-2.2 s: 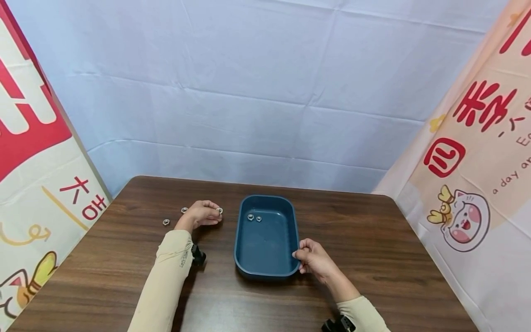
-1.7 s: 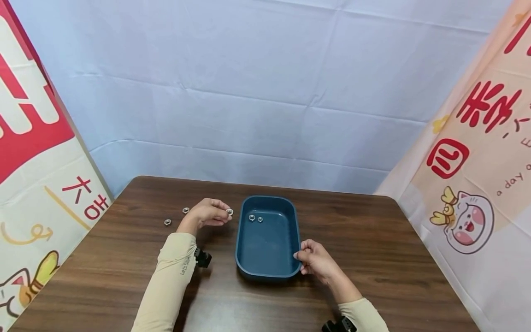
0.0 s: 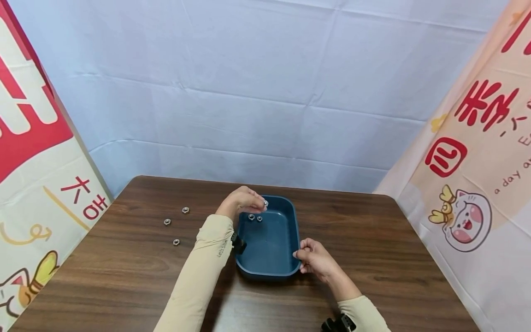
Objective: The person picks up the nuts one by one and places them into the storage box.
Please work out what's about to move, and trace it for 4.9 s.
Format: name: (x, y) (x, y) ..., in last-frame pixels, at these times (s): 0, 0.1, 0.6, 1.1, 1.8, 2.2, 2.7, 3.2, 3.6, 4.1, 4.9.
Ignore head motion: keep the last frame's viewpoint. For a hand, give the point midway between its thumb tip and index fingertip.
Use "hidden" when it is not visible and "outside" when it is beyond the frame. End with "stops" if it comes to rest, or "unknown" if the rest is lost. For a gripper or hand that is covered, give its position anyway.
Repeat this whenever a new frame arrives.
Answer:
silver metal nut: (265, 203) (268, 203) (276, 207) (277, 216) stops
left hand: (271, 205) (273, 205) (282, 208) (283, 213) (281, 218) (281, 218) (286, 216) (284, 218) (283, 219) (279, 216) (259, 217)

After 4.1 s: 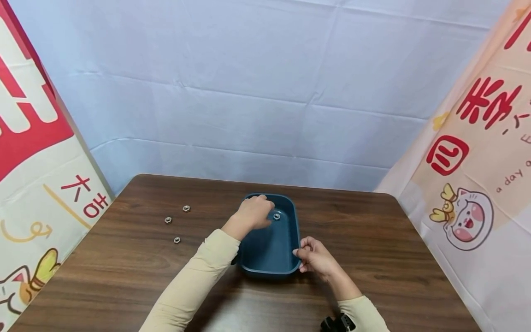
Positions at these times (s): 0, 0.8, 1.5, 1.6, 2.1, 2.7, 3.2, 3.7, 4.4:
left hand: (279, 215) (259, 216) (238, 221) (235, 222) (224, 227) (209, 229) (203, 231) (196, 227) (182, 237)

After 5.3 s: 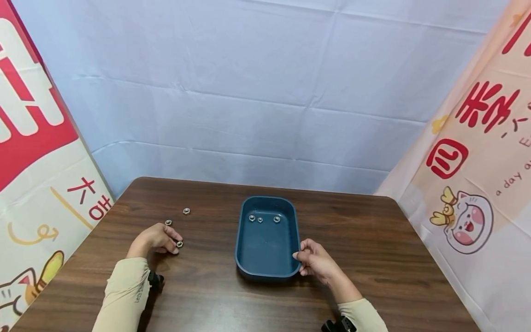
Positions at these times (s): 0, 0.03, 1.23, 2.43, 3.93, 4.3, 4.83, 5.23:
silver metal nut: (179, 244) (179, 244) (184, 236) (195, 234) (223, 222) (231, 220) (243, 215) (256, 213)
left hand: (186, 248) (186, 248) (191, 239) (202, 237) (229, 224) (238, 222) (251, 217) (263, 214)

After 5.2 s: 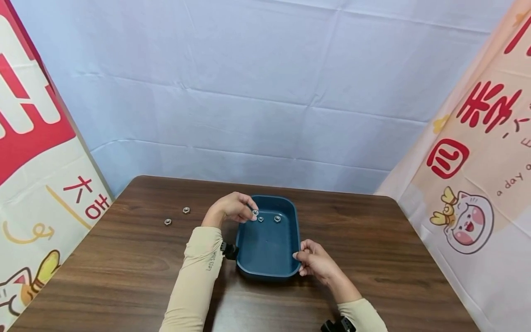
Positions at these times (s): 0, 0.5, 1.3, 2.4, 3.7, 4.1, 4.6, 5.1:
silver metal nut: (256, 212) (264, 209) (274, 219) (273, 228) stops
left hand: (263, 214) (271, 211) (281, 216) (279, 228) (285, 221) (282, 224) (276, 221) (265, 218)

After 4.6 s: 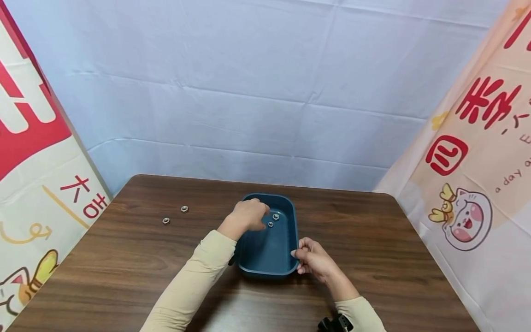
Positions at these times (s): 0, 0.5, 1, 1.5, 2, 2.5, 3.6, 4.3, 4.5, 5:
left hand: (273, 220) (263, 217) (251, 218) (236, 218) (224, 220) (216, 221) (193, 219) (183, 217) (177, 216) (171, 219)

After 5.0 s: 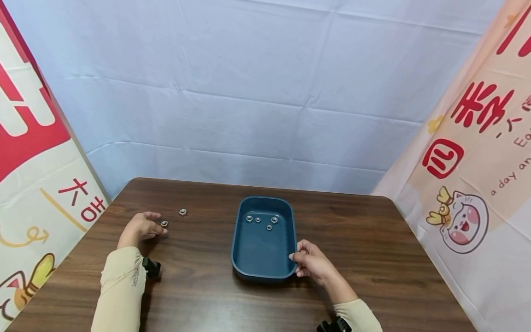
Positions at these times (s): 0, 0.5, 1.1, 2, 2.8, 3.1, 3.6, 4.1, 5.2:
silver metal nut: (164, 223) (165, 224) (166, 224) (168, 222) (176, 222) (182, 224) (193, 223) (204, 223) (227, 213)
left hand: (169, 224) (171, 228) (174, 228) (174, 225) (183, 226) (188, 228) (200, 226) (211, 225) (234, 215)

